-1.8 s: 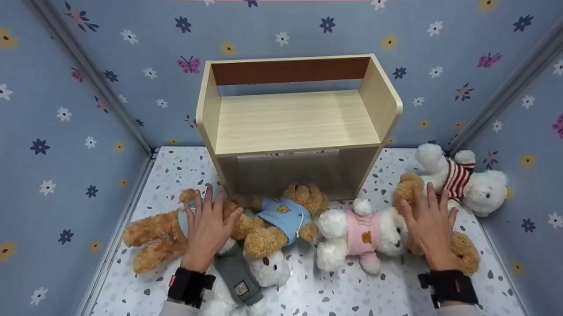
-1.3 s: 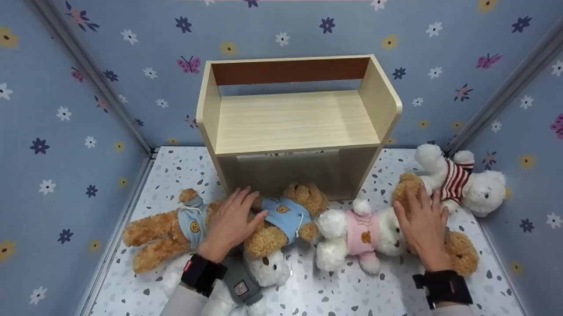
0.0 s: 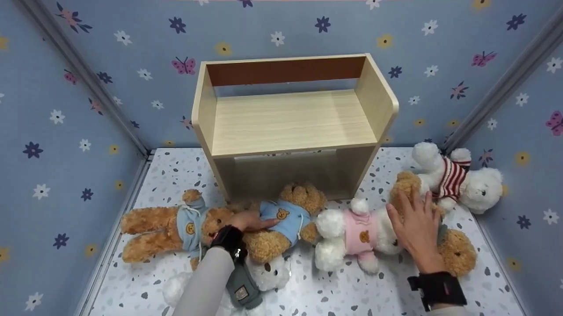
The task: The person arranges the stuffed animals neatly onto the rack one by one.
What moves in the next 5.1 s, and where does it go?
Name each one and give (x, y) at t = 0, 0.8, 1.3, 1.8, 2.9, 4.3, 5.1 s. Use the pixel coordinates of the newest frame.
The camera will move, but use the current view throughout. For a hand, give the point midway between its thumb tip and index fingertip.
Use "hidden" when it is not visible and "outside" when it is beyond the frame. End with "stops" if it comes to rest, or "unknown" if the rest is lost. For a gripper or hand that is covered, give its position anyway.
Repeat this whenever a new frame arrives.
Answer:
tan teddy bear in light blue hoodie: (284, 219) (286, 222) (285, 222) (288, 218) (294, 214) (306, 212) (303, 208)
left hand: (261, 207) (264, 216) (265, 222) (268, 218) (274, 211) (290, 216) (284, 197)
right hand: (387, 193) (389, 195) (379, 194) (362, 198) (343, 210) (322, 200) (318, 197)

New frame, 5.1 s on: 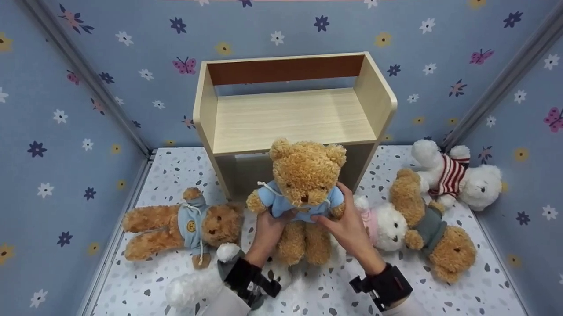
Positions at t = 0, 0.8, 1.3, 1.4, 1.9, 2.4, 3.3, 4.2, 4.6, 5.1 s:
tan teddy bear in light blue hoodie: (304, 205) (311, 201) (320, 190) (325, 182) (340, 140) (340, 103) (327, 83) (331, 79) stops
left hand: (285, 195) (292, 194) (288, 195) (287, 194) (282, 197) (279, 198) (276, 201) stops
right hand: (318, 194) (325, 183) (341, 171) (345, 165) (360, 122) (360, 90) (348, 70) (342, 79) (335, 107) (359, 130)

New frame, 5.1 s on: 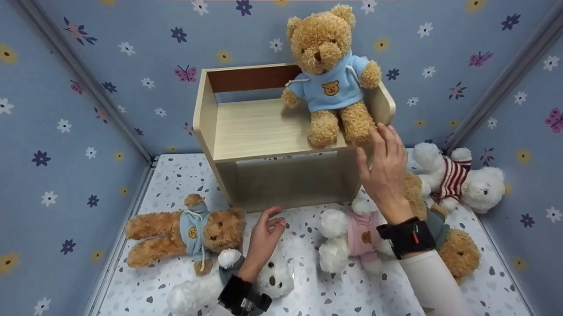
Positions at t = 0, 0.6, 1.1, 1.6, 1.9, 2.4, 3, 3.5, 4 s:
white teddy bear in pink shirt: (362, 234) (362, 234) (362, 234) (359, 235) (355, 237) (339, 233) (330, 231) stops
left hand: (277, 210) (283, 210) (284, 209) (288, 211) (297, 217) (307, 223) (309, 223) (306, 223) (304, 223)
right hand: (358, 135) (369, 172) (356, 199) (350, 207) (344, 210) (322, 210) (306, 216) (331, 205) (354, 201)

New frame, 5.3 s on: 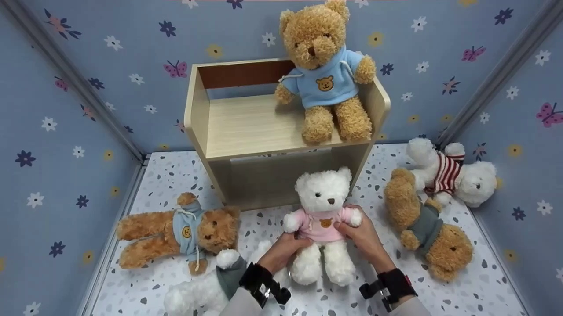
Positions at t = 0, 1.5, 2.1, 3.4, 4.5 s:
white teddy bear in pink shirt: (323, 222) (302, 216) (292, 192) (269, 105) (277, 88)
left hand: (306, 229) (286, 218) (277, 183) (252, 104) (258, 87)
right hand: (331, 212) (340, 205) (346, 205) (343, 210) (341, 213)

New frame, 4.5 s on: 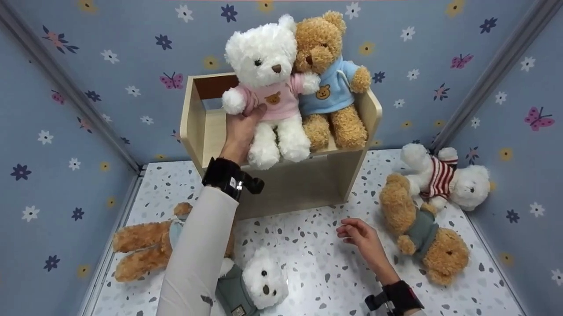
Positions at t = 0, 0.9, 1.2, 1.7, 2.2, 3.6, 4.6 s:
left hand: (253, 97) (258, 95) (261, 103) (255, 111) (254, 107) (242, 175) (261, 256)
right hand: (338, 219) (339, 219) (339, 220) (338, 221) (337, 221) (333, 225) (328, 230)

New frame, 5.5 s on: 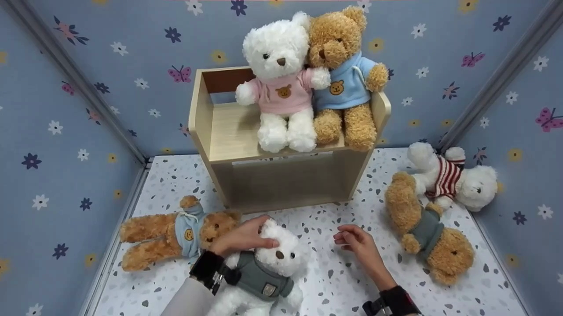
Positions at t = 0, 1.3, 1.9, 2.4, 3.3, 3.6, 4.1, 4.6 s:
white teddy bear in dark green sweater: (261, 277) (298, 240) (304, 239) (314, 230) (316, 220) (313, 225) (297, 215) (277, 197)
left hand: (269, 225) (275, 194) (281, 192) (283, 196) (296, 219) (294, 221) (279, 214) (257, 196)
right hand: (334, 226) (317, 226) (310, 229) (317, 222) (319, 216) (316, 223) (334, 213) (339, 219)

